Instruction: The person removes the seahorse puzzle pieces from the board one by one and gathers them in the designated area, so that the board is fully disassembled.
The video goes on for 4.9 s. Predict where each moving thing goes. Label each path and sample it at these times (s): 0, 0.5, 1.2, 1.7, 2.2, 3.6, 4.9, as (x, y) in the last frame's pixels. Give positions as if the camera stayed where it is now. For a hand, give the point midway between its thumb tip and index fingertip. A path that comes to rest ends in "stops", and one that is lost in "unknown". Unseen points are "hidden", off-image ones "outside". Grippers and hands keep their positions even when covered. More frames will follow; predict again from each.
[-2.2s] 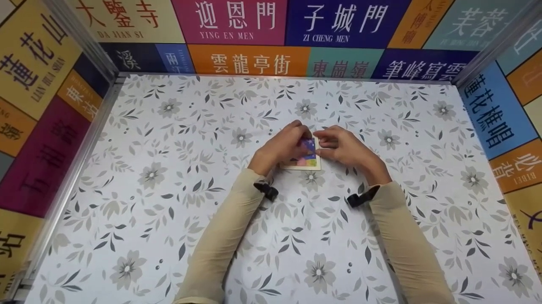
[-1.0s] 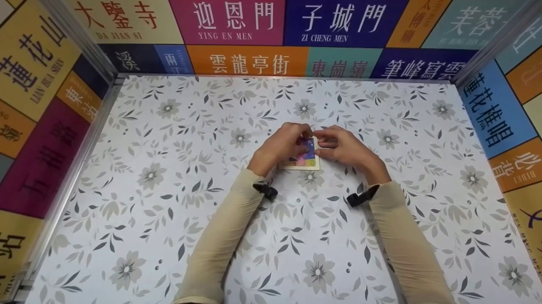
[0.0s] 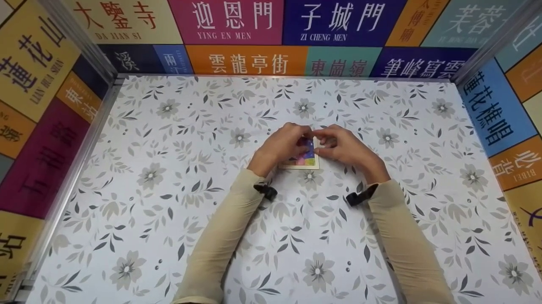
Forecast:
blue corner puzzle piece with white bubbles: (310, 143) (311, 142) (310, 142) (307, 139) (290, 130) (276, 136) hidden
left hand: (316, 139) (319, 138) (317, 137) (315, 133) (299, 124) (282, 130) (309, 135)

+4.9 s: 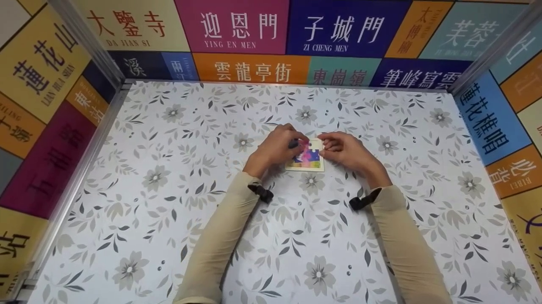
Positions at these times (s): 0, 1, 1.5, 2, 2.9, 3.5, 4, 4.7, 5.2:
pink seahorse head puzzle piece: (304, 144) (304, 144) (304, 144) (303, 145) (303, 145) (287, 131) (265, 138) stops
left hand: (311, 141) (315, 143) (314, 140) (310, 142) (310, 142) (293, 128) (271, 134) (271, 137) (284, 137)

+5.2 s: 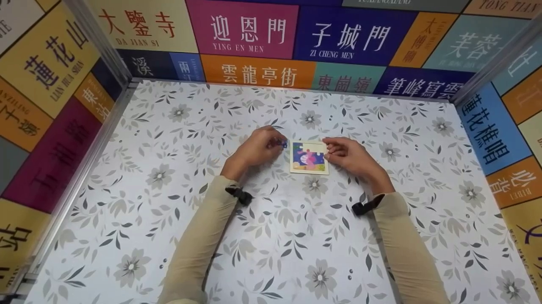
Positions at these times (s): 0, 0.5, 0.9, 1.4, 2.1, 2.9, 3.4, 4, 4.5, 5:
teal-blue corner puzzle piece: (298, 146) hidden hidden hidden (297, 146) (294, 143) (279, 135) (259, 138) (256, 142) (256, 142)
left hand: (288, 140) (307, 146) (307, 147) (307, 147) (305, 142) (301, 137) (285, 131) (264, 134) (261, 138) (261, 138)

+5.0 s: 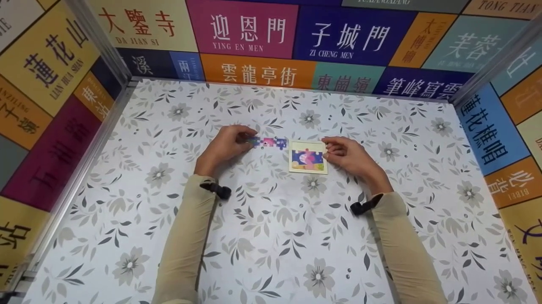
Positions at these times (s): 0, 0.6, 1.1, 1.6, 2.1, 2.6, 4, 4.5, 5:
dark blue edge puzzle piece: (318, 158) (318, 158) (318, 158) (318, 158) (318, 158) (318, 158) (318, 158) (308, 149) (288, 148)
left hand: (260, 137) (275, 133) (301, 143) (318, 151) (318, 155) (318, 154) (319, 149) (312, 144) (291, 144)

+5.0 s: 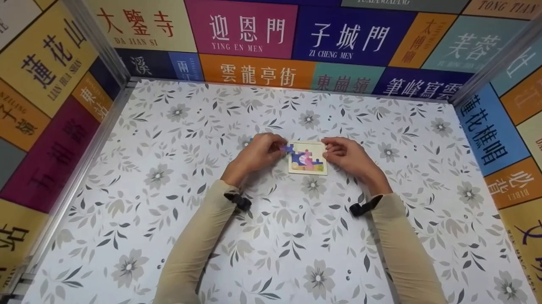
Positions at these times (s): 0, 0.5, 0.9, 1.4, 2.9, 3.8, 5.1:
left hand: (290, 145) (282, 150) (283, 152) (282, 152) (313, 155) stops

